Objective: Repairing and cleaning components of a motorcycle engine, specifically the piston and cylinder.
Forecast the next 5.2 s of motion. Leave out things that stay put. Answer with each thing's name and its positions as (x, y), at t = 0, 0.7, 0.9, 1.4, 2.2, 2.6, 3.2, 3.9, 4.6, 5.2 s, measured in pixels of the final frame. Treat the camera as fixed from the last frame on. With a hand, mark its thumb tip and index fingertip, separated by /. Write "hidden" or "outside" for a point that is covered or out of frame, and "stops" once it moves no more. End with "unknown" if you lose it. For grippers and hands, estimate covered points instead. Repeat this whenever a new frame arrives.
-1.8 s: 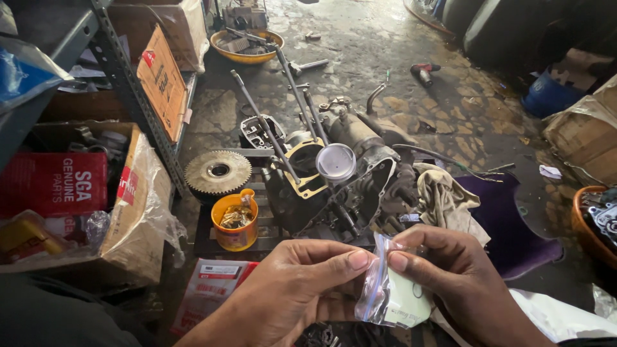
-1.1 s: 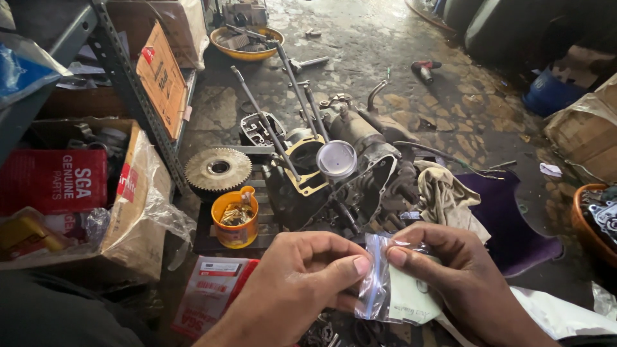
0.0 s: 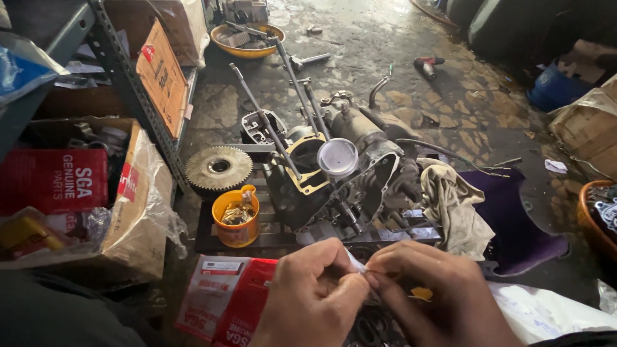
small clear zip bag with green label: (357, 264) (358, 271) (363, 272) (362, 262) (359, 250) (363, 237) (355, 245) (346, 243) (346, 234) (349, 252)
left hand: (356, 278)/(350, 286) (350, 290)/(329, 298) (351, 289)/(336, 293) (352, 289)/(340, 297) (340, 229)/(358, 222) (351, 230)/(361, 236) (345, 239)/(357, 247) (329, 228)/(342, 232) (330, 227)/(340, 232) (313, 218)/(337, 222)
right hand: (373, 284)/(377, 280) (377, 289)/(385, 284) (382, 281)/(389, 275) (385, 294)/(372, 261) (384, 300)/(385, 270) (392, 292)/(378, 273) (381, 292)/(381, 274) (424, 278)/(412, 268) (382, 296)/(371, 272) (388, 295)/(356, 251)

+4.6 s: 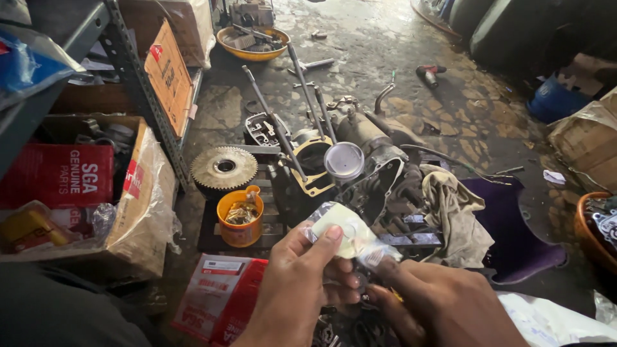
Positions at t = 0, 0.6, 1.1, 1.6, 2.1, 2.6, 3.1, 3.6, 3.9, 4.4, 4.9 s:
small clear zip bag with green label: (349, 237) (352, 255) (346, 250) (343, 254) (344, 251) (364, 242) (328, 213) (325, 202) (322, 201) (326, 199) (292, 173)
left hand: (334, 230)/(343, 235) (318, 220)/(341, 225) (320, 221)/(338, 230) (323, 227)/(339, 236) (327, 231)/(344, 232) (333, 248)/(355, 218) (315, 212)/(331, 215) (311, 200)/(314, 192) (305, 197)/(310, 196) (301, 187)/(312, 194) (263, 159)/(275, 160)
right hand: (383, 299)/(372, 275) (390, 298)/(359, 254) (370, 300)/(339, 257) (363, 299)/(357, 289) (370, 286)/(366, 273) (393, 262)/(394, 264) (436, 225)/(447, 248) (412, 235)/(415, 248) (408, 243)/(408, 252) (407, 243)/(409, 257) (403, 247)/(408, 261)

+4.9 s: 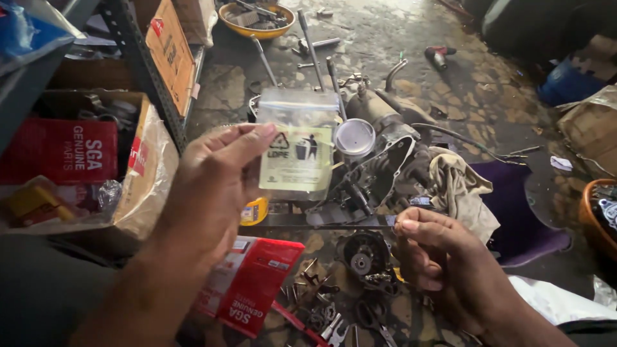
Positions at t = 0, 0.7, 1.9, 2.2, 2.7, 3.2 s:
small clear zip bag with green label: (296, 147) (273, 144) (331, 263) hidden hidden hidden
left hand: (266, 131)/(278, 132) (238, 122)/(251, 123) (307, 235)/(294, 242) (319, 226)/(324, 211) (370, 255)/(370, 239) (361, 231)/(361, 230)
right hand: (408, 224)/(412, 238) (407, 224)/(407, 239) (438, 171)/(354, 199) (438, 172)/(356, 200) (416, 181)/(344, 218) (387, 213)/(359, 216)

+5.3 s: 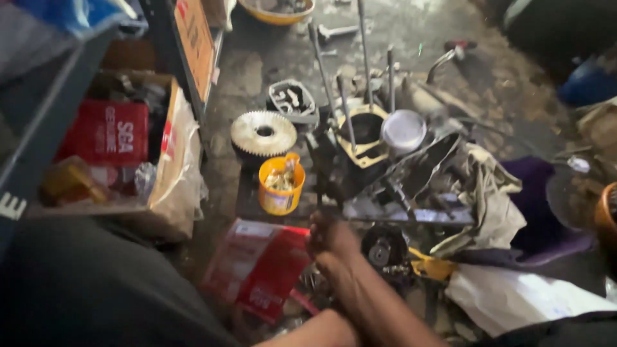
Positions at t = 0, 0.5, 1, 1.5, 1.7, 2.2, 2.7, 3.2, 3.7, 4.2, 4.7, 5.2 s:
silver piston: (404, 131) (404, 131) (404, 131) (404, 131) (404, 131) (404, 131) (404, 131) (404, 131) (404, 131) (397, 135) (419, 159) (379, 176)
beige cloth rag: (490, 202) (490, 202) (490, 202) (481, 208) (481, 199) (576, 163) (576, 163) (492, 200) (498, 197) stops
right hand: (315, 215)/(321, 217) (318, 211)/(320, 211) (329, 227)/(327, 233) (480, 218)/(488, 208) (485, 210)/(482, 200) (431, 265)/(418, 259) (486, 204)/(474, 208) outside/(608, 151) outside (543, 154)/(532, 158) (454, 200)/(444, 203) (428, 184)/(412, 184)

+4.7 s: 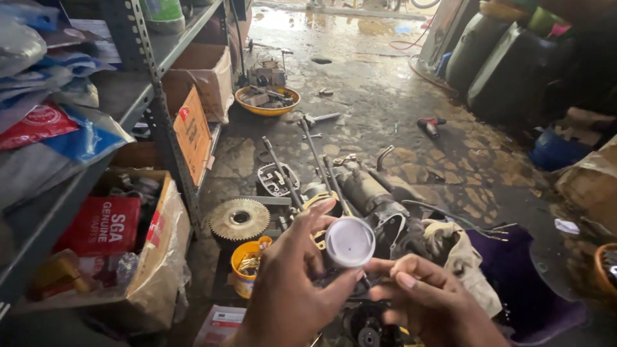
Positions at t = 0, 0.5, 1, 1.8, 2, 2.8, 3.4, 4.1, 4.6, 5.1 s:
silver piston: (350, 243) (323, 257) (346, 280) (330, 270) (340, 267) (310, 225) (320, 255) (318, 272) (323, 268) (327, 268)
left hand: (355, 274)/(325, 199) (336, 286)/(303, 210) (330, 265)/(331, 265) (346, 289)/(324, 250) (350, 289)/(331, 248) (322, 249)/(305, 223) (310, 248)/(331, 250) (304, 239)/(329, 253) (303, 251)/(339, 253) (322, 270)/(333, 240)
right hand: (402, 275)/(395, 278) (371, 262)/(360, 261) (367, 260)/(355, 264) (358, 266)/(350, 267) (367, 256)/(357, 257) (361, 272)/(358, 276) (374, 267)/(371, 269) (354, 290)/(347, 277) (367, 290)/(359, 280) (358, 296)/(353, 283)

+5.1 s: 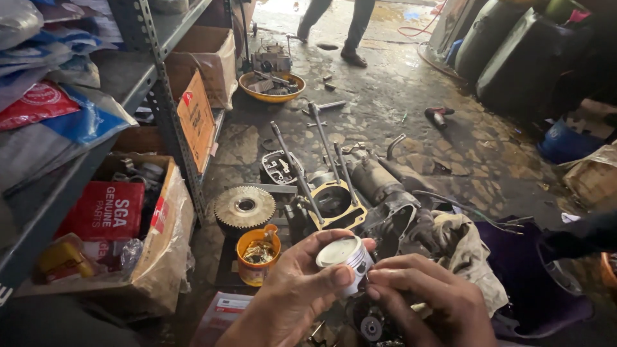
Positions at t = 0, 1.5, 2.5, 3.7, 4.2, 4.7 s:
left hand: (341, 267)/(350, 235) (363, 293)/(359, 247) (366, 297)/(361, 253) (361, 287)/(357, 248) (364, 290)/(358, 245) (362, 297)/(360, 246)
right hand: (376, 293)/(370, 279) (379, 301)/(375, 290) (378, 302)/(374, 293) (386, 294)/(381, 289) (385, 301)/(378, 284) (379, 298)/(375, 283)

